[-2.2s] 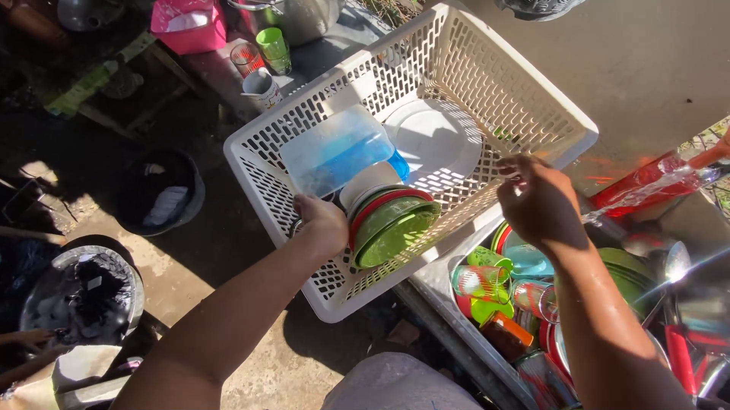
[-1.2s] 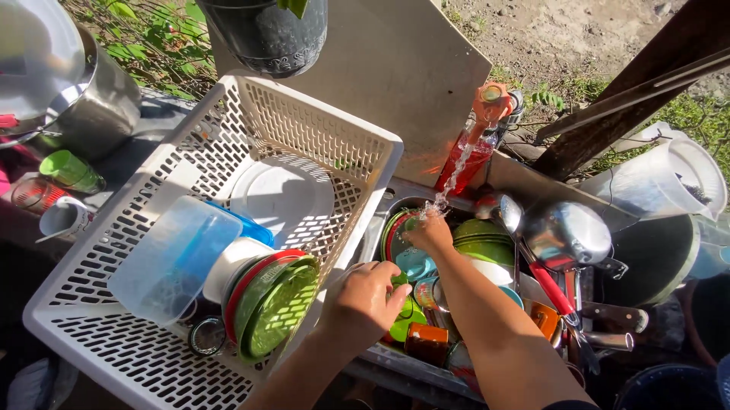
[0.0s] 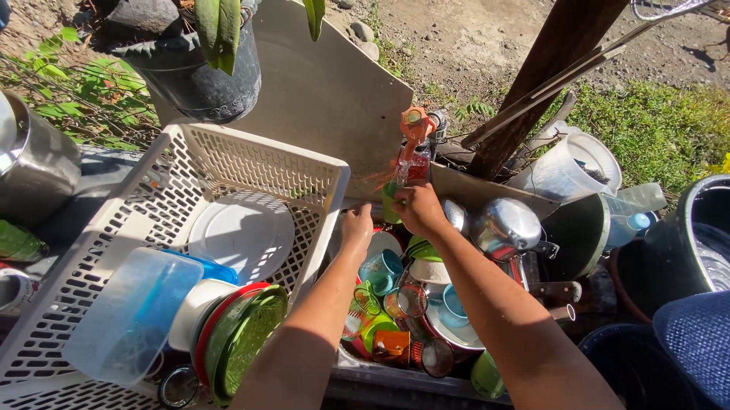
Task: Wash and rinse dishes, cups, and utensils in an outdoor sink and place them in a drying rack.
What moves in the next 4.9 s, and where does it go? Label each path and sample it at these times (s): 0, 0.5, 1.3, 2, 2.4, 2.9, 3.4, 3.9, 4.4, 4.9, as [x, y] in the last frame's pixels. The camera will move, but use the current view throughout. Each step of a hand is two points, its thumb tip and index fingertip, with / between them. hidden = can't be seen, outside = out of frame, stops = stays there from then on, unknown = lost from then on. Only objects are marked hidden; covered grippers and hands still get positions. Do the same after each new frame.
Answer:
small green plastic cup: [391, 202] [386, 200] [395, 209] [261, 284] [241, 322] [217, 369] outside stops
red bowl with white inside: [384, 246] [384, 246] [384, 246] [384, 246] [384, 246] [384, 246] [377, 236] [375, 226] [390, 209] [397, 209]
left hand: [365, 205]/[364, 213] [397, 207]/[387, 193] [381, 252]/[364, 222] [114, 347]/[104, 338] [86, 372]/[99, 360] [193, 322]/[185, 308] [345, 294]/[340, 275] [362, 266]/[354, 242] [363, 200]/[367, 205] [364, 197]/[368, 217]
right hand: [390, 211]/[394, 203] [400, 194]/[391, 199] [394, 205]/[404, 187] [286, 288]/[274, 228] outside [231, 391]/[219, 385] [350, 236]/[358, 244] [389, 217]/[386, 218] [388, 175]/[382, 180] [388, 208]/[387, 208]

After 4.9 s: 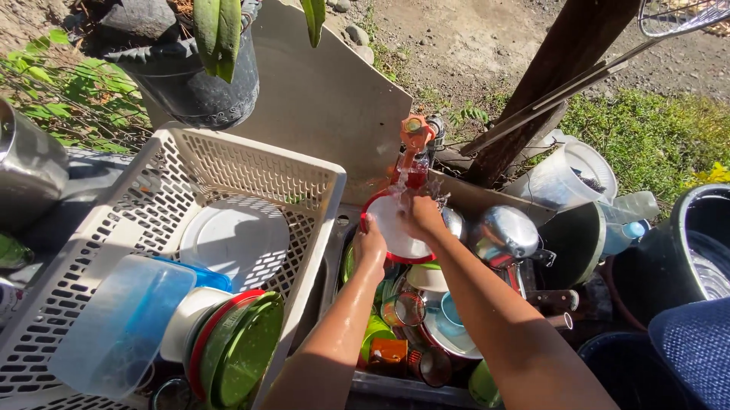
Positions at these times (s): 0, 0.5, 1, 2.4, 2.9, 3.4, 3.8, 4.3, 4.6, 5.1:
red bowl with white inside: [398, 224] [395, 221] [414, 208] [249, 360] [252, 348] [253, 384] stops
green plastic bowl: hidden hidden hidden [325, 291] [325, 291] [325, 291] [355, 279] [393, 272] [402, 245] [413, 240]
left hand: [365, 211]/[367, 230] [364, 213]/[366, 222] [403, 190]/[404, 185] [160, 366]/[160, 317] [275, 367]/[234, 318] [321, 338]/[305, 313] [350, 307]/[339, 287] [379, 286]/[377, 237] [367, 232]/[360, 230] [373, 221]/[382, 230]
right hand: [388, 223]/[387, 222] [394, 240]/[387, 231] [441, 213]/[444, 202] [282, 320]/[252, 312] [363, 251]/[357, 244] [368, 241]/[372, 237] [396, 276]/[388, 269] [407, 274]/[400, 260] [412, 207]/[413, 196] [401, 222]/[400, 220]

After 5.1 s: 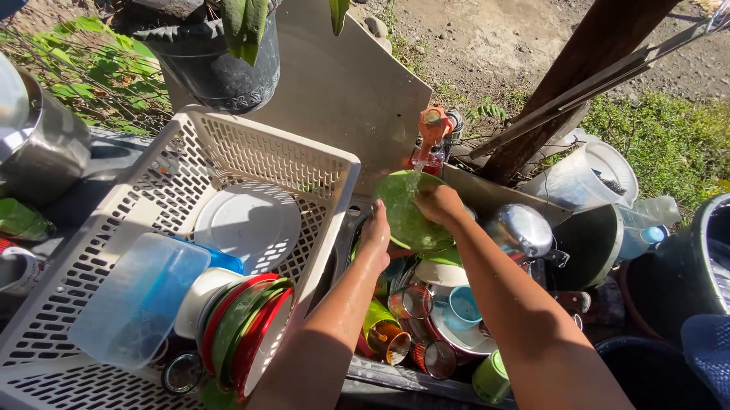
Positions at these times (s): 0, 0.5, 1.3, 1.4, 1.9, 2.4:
green plastic bowl: [414, 211] [424, 206] [449, 199] [449, 203] [192, 341] [203, 349]
left hand: [377, 201]/[386, 212] [383, 206]/[392, 208] [403, 200]/[417, 170] [406, 207]/[417, 173] [281, 312]/[253, 252] [258, 307]/[244, 270]
right hand: [405, 204]/[404, 202] [454, 216]/[470, 188] [451, 195]/[445, 197] [452, 197]/[446, 199] [405, 261]/[401, 253] [265, 326]/[279, 323]

